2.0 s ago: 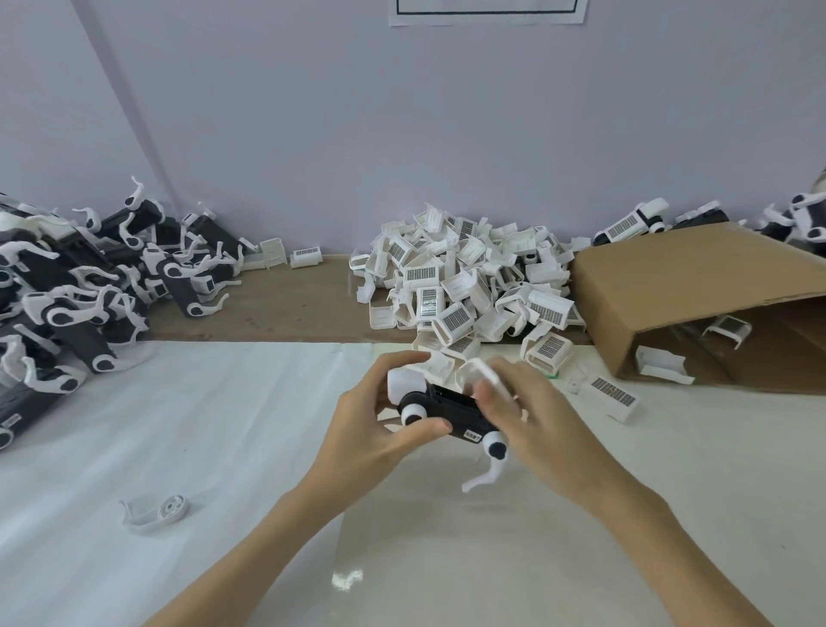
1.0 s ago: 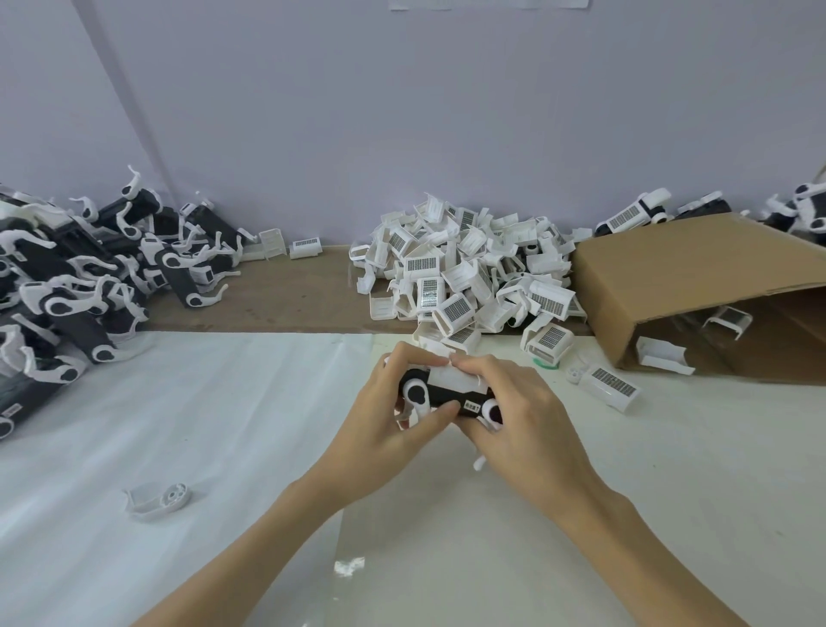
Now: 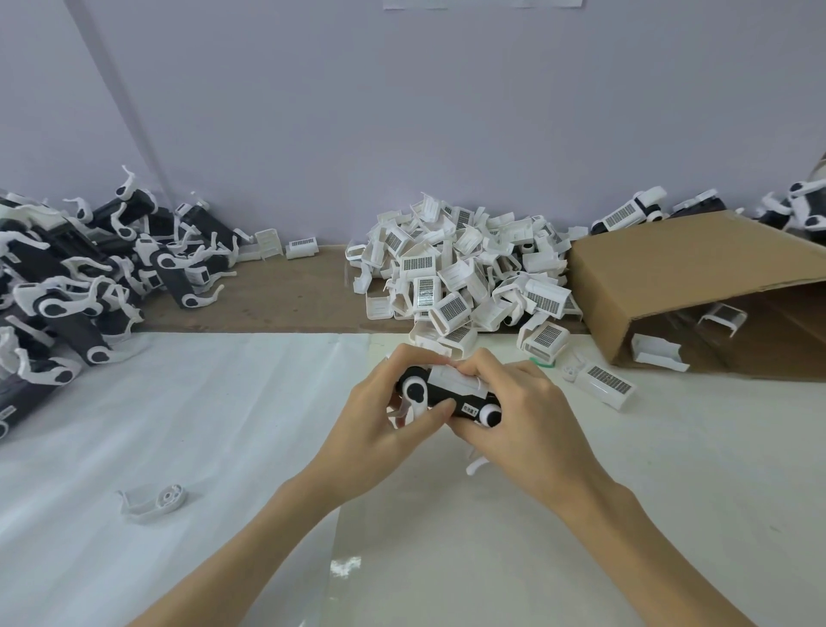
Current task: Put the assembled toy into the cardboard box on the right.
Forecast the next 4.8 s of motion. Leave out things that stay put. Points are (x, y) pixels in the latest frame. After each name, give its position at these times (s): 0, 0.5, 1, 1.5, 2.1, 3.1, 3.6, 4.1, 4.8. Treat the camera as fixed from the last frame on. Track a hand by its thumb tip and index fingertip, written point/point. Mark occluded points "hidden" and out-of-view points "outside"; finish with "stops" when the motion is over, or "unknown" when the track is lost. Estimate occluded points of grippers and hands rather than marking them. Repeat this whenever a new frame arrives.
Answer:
black and white toy robot dog: (448, 398) (440, 400) (445, 418) (436, 397) (446, 414) (456, 395) (454, 392) (443, 386) (448, 380)
white cover with grid pattern: (456, 380) (449, 384) (458, 405) (440, 406) (452, 402) (474, 386) (475, 388) (449, 385) (452, 372)
left hand: (448, 401)/(444, 366) (447, 406)/(437, 376) (446, 421)/(448, 377) (434, 399)/(430, 363) (445, 405)/(441, 382) (483, 417)/(451, 368) (457, 393)/(441, 368) (424, 419)/(418, 352) (427, 385)/(421, 341)
right hand: (448, 421)/(462, 379) (447, 420)/(441, 371) (467, 404)/(452, 399) (445, 410)/(448, 376) (477, 367)/(453, 376) (458, 419)/(440, 359) (448, 409)/(451, 348) (469, 418)/(474, 347) (463, 397)/(452, 361)

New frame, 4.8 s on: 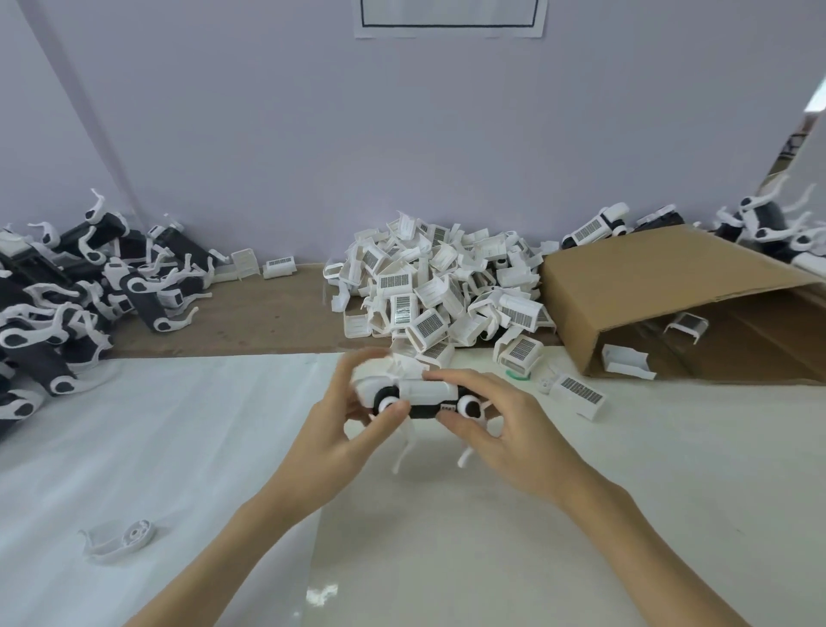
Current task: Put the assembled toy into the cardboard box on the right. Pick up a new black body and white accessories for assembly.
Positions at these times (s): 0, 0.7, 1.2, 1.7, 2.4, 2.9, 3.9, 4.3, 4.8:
black and white toy robot dog: (148, 306) (148, 306) (162, 306) (171, 305) (399, 385) (414, 384) (436, 400) (444, 411) (430, 398)
left hand: (402, 404)/(395, 360) (377, 391)/(383, 406) (212, 308)/(191, 278) (181, 298)/(170, 290) (399, 378)/(379, 391) (397, 382)/(390, 359) (417, 398)/(406, 375) (399, 437)/(420, 357) (397, 380)/(403, 381)
right hand: (439, 414)/(427, 378) (519, 314)/(492, 314) (437, 351)/(471, 379) (427, 365)/(470, 380) (463, 350)/(448, 377) (440, 410)/(448, 367) (491, 359)/(456, 377) (483, 395)/(457, 384) (457, 392)/(442, 382)

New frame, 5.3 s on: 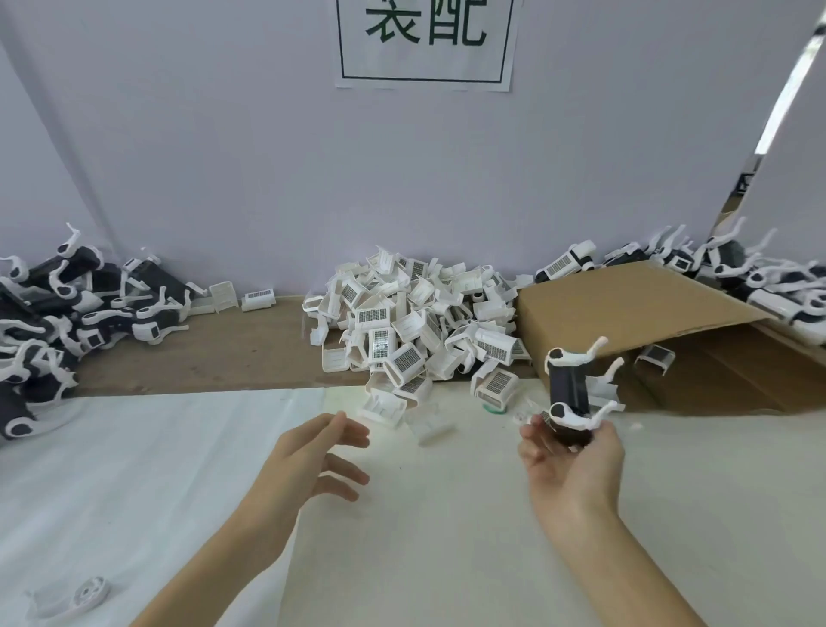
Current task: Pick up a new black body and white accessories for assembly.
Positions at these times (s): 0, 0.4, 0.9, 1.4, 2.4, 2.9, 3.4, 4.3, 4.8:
black and white toy robot dog: (569, 394) (545, 414) (587, 443) stops
black and white toy robot dog: (155, 323) (155, 323) (155, 323) (155, 323) (238, 353) (404, 437) (388, 418) (415, 454) (393, 446)
left hand: (342, 418)/(364, 442) (351, 424)/(372, 457) (356, 429)/(372, 458) (217, 347)/(201, 327) (262, 371)/(261, 356) (397, 454)/(390, 463) (360, 416)/(369, 429) (396, 493)/(374, 387) (365, 437)/(369, 414)
right hand: (575, 418)/(552, 412) (552, 411)/(507, 411) (508, 410)/(507, 383) (405, 418)/(388, 409) (403, 402)/(389, 393) (467, 381)/(423, 411) (427, 409)/(423, 396) (432, 415)/(436, 400) (423, 425)/(425, 395)

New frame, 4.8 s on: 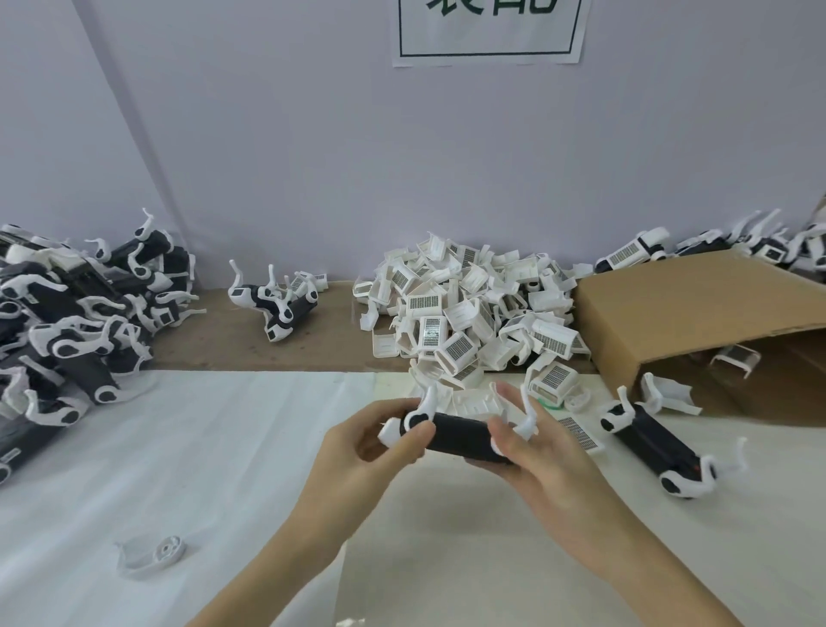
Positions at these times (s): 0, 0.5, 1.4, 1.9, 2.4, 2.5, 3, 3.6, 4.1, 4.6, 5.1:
black and white toy robot dog: (457, 437) (488, 458) (444, 453) (448, 449) (443, 429) (439, 434) (443, 428) (382, 402) (405, 418) (426, 435) (439, 443)
white cover with grid pattern: (480, 405) (480, 405) (480, 405) (480, 405) hidden hidden hidden hidden (508, 421) (522, 421) (530, 436)
left hand: (426, 426)/(428, 402) (483, 472)/(461, 396) (432, 420)/(437, 430) (393, 397)/(421, 431) (431, 454)/(417, 386) (424, 475)/(412, 388) (433, 463)/(413, 390) (352, 384)/(375, 415) (376, 396)/(396, 417) (403, 408)/(408, 430) (411, 412)/(413, 438)
right hand: (487, 418)/(483, 386) (502, 407)/(480, 491) (459, 481)/(434, 434) (487, 406)/(510, 468) (486, 438)/(485, 388) (476, 464)/(478, 394) (474, 453)/(477, 381) (484, 451)/(471, 425) (494, 445)/(513, 412) (508, 415)/(509, 393) (517, 407)/(508, 410)

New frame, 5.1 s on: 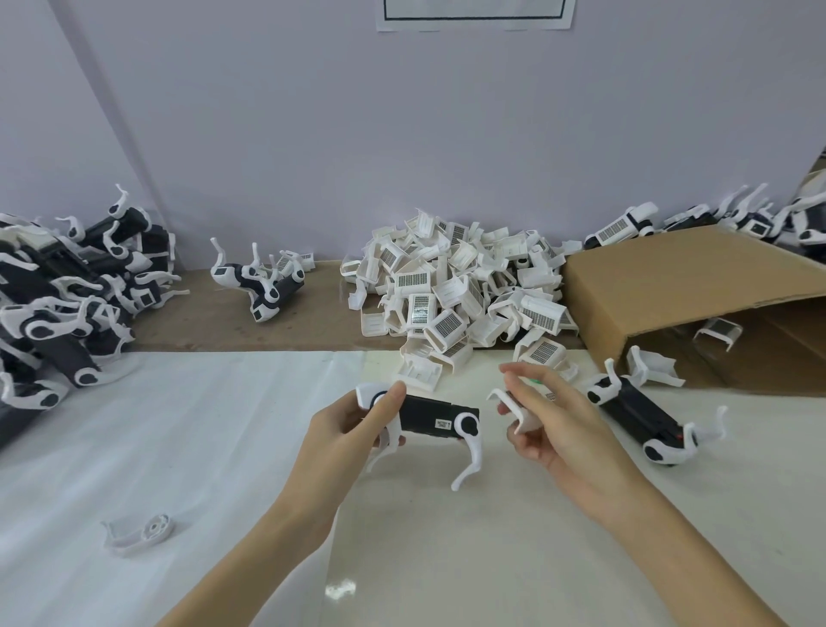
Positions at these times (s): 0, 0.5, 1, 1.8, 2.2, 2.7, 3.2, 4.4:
black and white toy robot dog: (426, 415) (440, 420) (442, 431) (441, 429) (443, 444) (435, 420) (435, 426) (436, 418)
white cover with grid pattern: (518, 408) (491, 374) (451, 409) (443, 414) (452, 434) (439, 429) (441, 430) (446, 408)
left hand: (399, 387)/(402, 414) (415, 403)/(418, 415) (425, 417)/(429, 399) (431, 435)/(434, 403) (430, 455)/(442, 437) (427, 433)/(404, 372) (424, 429)/(412, 380) (438, 444)/(408, 391)
right hand: (505, 380)/(497, 384) (489, 379)/(475, 374) (434, 446)/(432, 382) (436, 446)/(456, 403) (469, 422)/(442, 414) (438, 445)/(454, 409) (441, 445)/(441, 411) (441, 438)/(458, 393)

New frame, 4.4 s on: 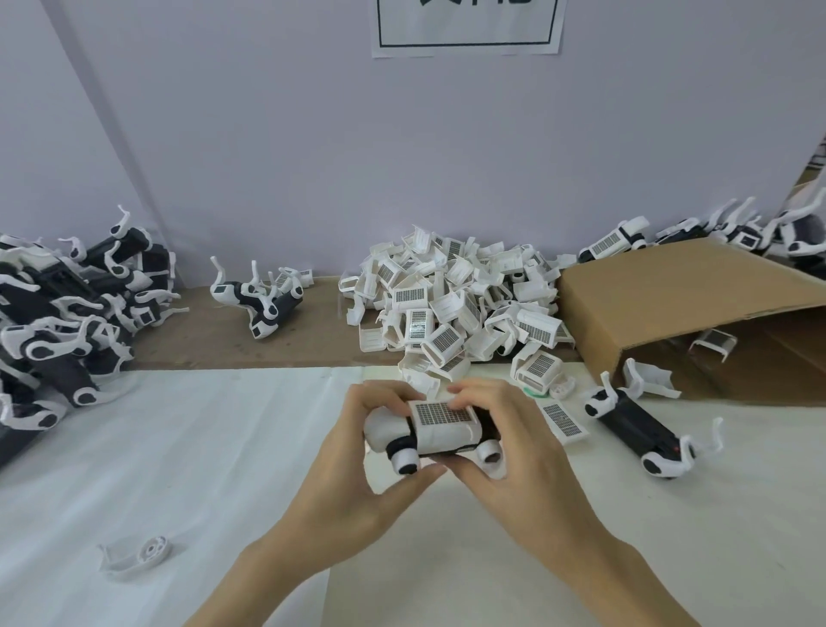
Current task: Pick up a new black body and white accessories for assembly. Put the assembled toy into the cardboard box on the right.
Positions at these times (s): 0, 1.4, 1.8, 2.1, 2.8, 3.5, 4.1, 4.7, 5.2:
black and white toy robot dog: (434, 434) (429, 430) (463, 402) (785, 186) hidden hidden hidden hidden hidden
white cover with grid pattern: (443, 424) (432, 419) (464, 381) hidden hidden hidden hidden hidden hidden
black and white toy robot dog: (276, 312) (276, 312) (276, 312) (276, 312) (283, 306) (428, 394) (442, 411) (460, 407) (438, 410)
left hand: (436, 460)/(406, 408) (404, 398)/(414, 409) (340, 376)/(390, 389) (356, 384)/(398, 419) (296, 330)/(290, 321) (401, 423)/(411, 427) (408, 403)/(402, 378) (408, 455)/(420, 370) (409, 403)/(405, 374)
right hand: (439, 454)/(455, 408) (440, 455)/(442, 396) (483, 379)/(466, 416) (682, 245)/(559, 295) (495, 373)/(469, 384) (487, 375)/(462, 393) (478, 386)/(451, 388) (501, 399)/(474, 388) (464, 414)/(452, 379)

